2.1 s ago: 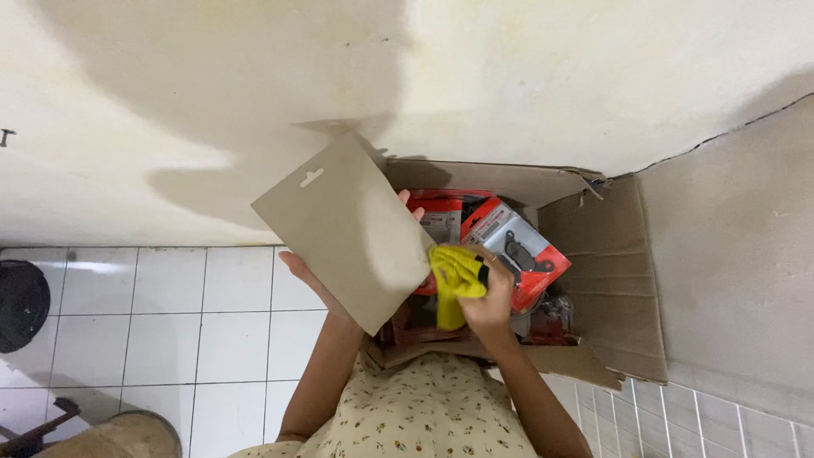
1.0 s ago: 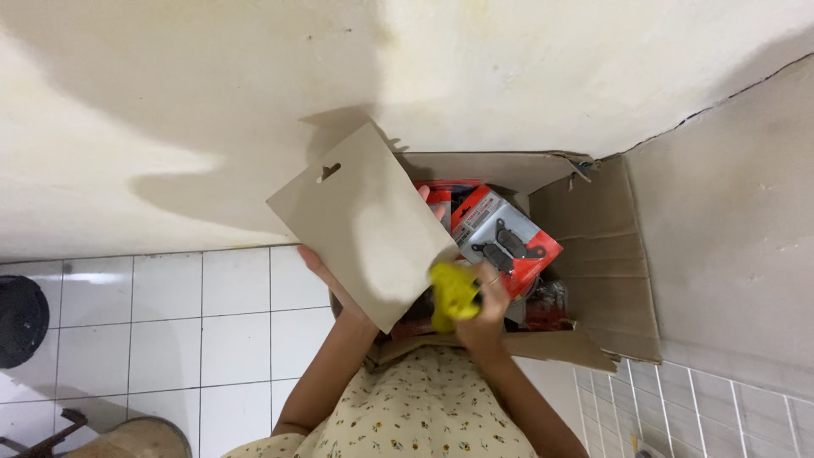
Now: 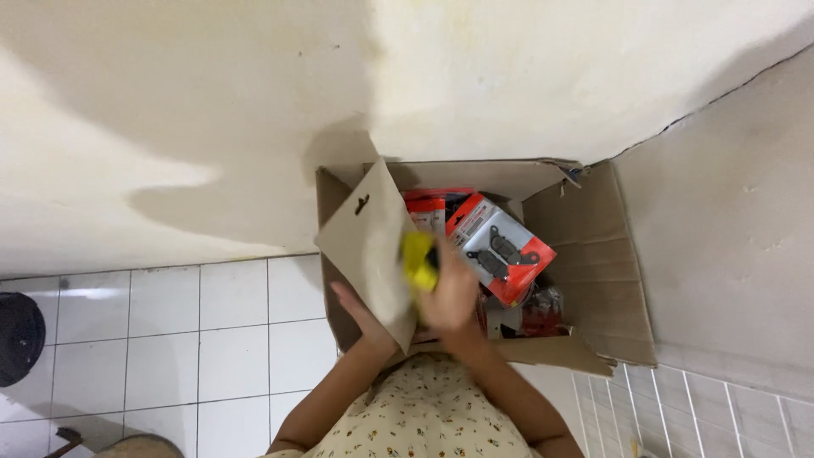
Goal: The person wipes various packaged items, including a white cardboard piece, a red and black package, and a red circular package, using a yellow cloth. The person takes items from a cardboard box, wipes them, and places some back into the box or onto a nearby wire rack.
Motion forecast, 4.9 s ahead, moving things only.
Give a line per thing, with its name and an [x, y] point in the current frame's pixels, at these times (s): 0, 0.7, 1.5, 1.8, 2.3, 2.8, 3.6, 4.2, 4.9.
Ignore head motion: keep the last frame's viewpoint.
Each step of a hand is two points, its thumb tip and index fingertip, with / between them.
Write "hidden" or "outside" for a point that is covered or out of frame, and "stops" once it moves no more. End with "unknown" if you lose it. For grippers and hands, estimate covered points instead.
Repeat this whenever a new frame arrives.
brake pad package with plain cardboard back: [373, 252] [425, 225] [344, 255] [408, 295] [387, 245] [397, 284] [388, 273] [382, 269] [361, 251]
yellow cloth with black trim: [420, 260] [411, 269] [422, 267] [439, 224] [370, 314] [389, 248] [398, 232] [436, 235] [420, 313]
left hand: [342, 270]/[386, 231] [392, 306]/[416, 261] [324, 274]/[374, 212] [394, 308]/[420, 284] [339, 288]/[369, 241] [366, 285]/[399, 259] [357, 274]/[388, 257] [327, 279]/[357, 241] [316, 258]/[362, 205]
right hand: [408, 268]/[426, 240] [396, 265]/[423, 242] [422, 255]/[422, 238] [433, 217]/[443, 190] [352, 303]/[369, 282] [388, 237]/[397, 225] [387, 232]/[399, 209] [425, 227]/[438, 210] [399, 306]/[405, 287]

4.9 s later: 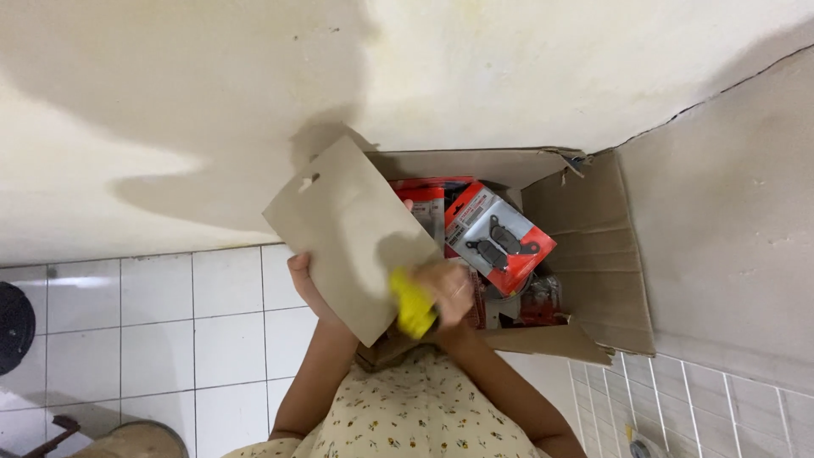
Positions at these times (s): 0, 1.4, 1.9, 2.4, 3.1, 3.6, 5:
brake pad package with plain cardboard back: [352, 239] [394, 264] [385, 241] [404, 245] [400, 271] [364, 236] [397, 263]
yellow cloth with black trim: [413, 303] [369, 223] [373, 257] [364, 264] [456, 226] [389, 327] [436, 190]
left hand: [305, 247]/[353, 191] [353, 266]/[383, 242] [356, 278]/[394, 251] [396, 297]/[391, 265] [380, 298]/[388, 305] [322, 258]/[347, 232] [365, 273]/[397, 251]
right hand: [392, 295]/[398, 275] [359, 234]/[367, 206] [350, 255]/[371, 212] [349, 256]/[347, 236] [447, 221]/[461, 200] [388, 312]/[383, 298] [430, 192]/[442, 171]

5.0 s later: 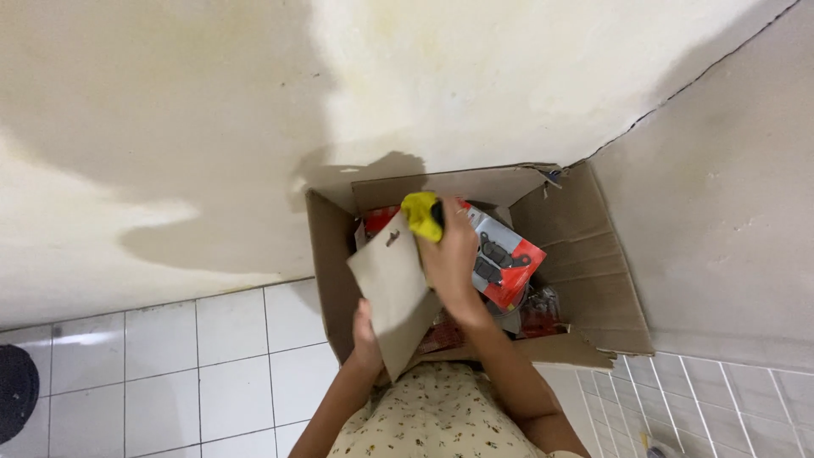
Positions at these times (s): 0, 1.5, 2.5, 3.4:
brake pad package with plain cardboard back: [396, 290] [342, 259] [321, 257] [368, 260]
yellow cloth with black trim: [424, 216] [417, 297] [384, 315] [356, 335]
left hand: [365, 302]/[395, 279] [300, 271]/[316, 237] [277, 263]/[306, 232] [322, 265]/[353, 231]
right hand: [418, 219]/[427, 199] [429, 323]/[405, 303] [404, 336]/[366, 323] [331, 362]/[325, 336]

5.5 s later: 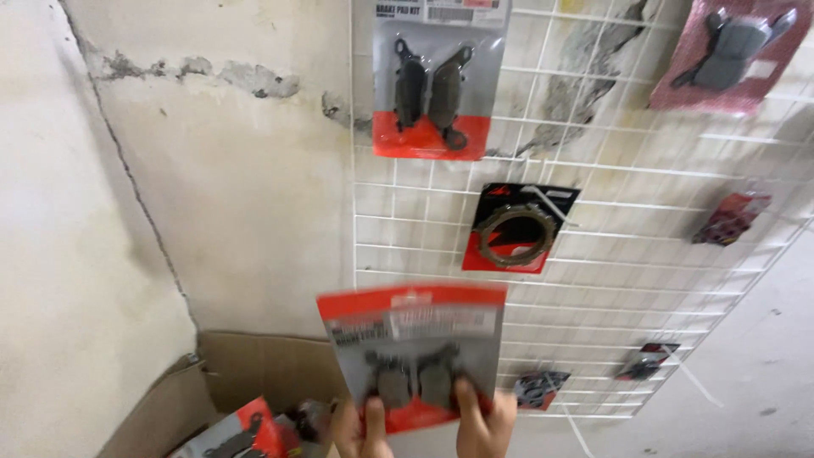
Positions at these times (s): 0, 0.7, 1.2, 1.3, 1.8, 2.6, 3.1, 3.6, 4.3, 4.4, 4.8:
brake pad package with plain cardboard back: [413, 359] [459, 74] [455, 87] [451, 97] [429, 132] hidden hidden hidden hidden hidden hidden
right hand: [460, 380]/[461, 390] [510, 86]/[494, 131] [490, 87]/[482, 123] [488, 93]/[473, 119] [467, 123]/[457, 148] [195, 453]/[217, 437] outside outside outside outside outside

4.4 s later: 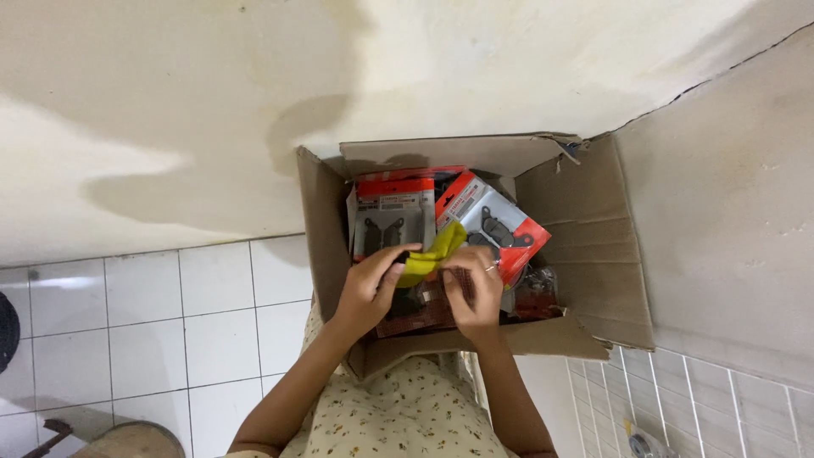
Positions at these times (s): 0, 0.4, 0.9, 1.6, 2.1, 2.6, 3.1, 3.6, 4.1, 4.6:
yellow cloth with black trim: [429, 258] [411, 269] [409, 270] [439, 267] [415, 283] [434, 296] [428, 295] [493, 246] [505, 236] [464, 263]
red and silver Yamaha brake pad package: [492, 228] [492, 228] [492, 228] [492, 228] [492, 228] [492, 228] [492, 228] [492, 228] [479, 226] [463, 228]
left hand: [405, 264]/[414, 245] [358, 251]/[372, 240] [354, 254]/[359, 241] [357, 290]/[384, 281] [396, 297]/[399, 289] [384, 293]/[405, 291] [387, 295]/[384, 310] [396, 281]/[407, 280] [375, 258]/[386, 255] [379, 260]/[388, 256]
right hand: [444, 274]/[438, 266] [435, 273]/[446, 259] [445, 281]/[443, 252] [484, 276]/[481, 218] [433, 296]/[469, 215] [460, 291]/[462, 277] [471, 286]/[472, 296] [501, 258]/[523, 222] [493, 231]/[506, 220] [450, 254]/[453, 238]

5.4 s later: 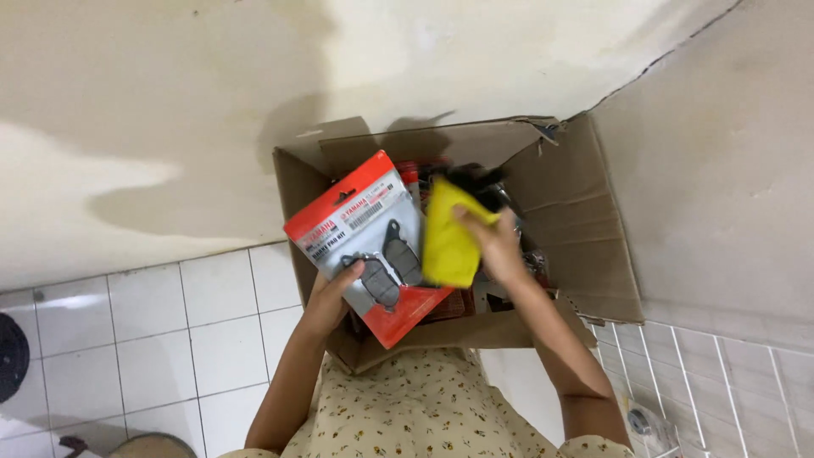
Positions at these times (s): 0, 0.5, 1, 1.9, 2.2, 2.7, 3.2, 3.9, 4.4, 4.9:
yellow cloth with black trim: [457, 233] [436, 248] [453, 275] [430, 271] [406, 304] [356, 301] [404, 260] [388, 243] [410, 223] [361, 259]
red and silver Yamaha brake pad package: [371, 249] [390, 262] [371, 260] [340, 233] [337, 235] [356, 237] [367, 258] [388, 291] [385, 286] [400, 261]
left hand: [361, 266]/[360, 245] [381, 276]/[383, 262] [335, 259]/[348, 245] [312, 257]/[319, 240] [308, 252]/[314, 230] [319, 273]/[352, 252] [335, 260]/[355, 252] [372, 276]/[357, 238] [368, 276]/[353, 238] [375, 278]/[371, 245]
right hand: [455, 219]/[451, 210] [439, 246]/[440, 217] [444, 275]/[428, 249] [417, 268]/[410, 254] [414, 303]/[391, 282] [357, 293]/[350, 258] [404, 265]/[400, 229] [379, 244]/[379, 207] [406, 220]/[411, 180] [377, 262]/[374, 216]

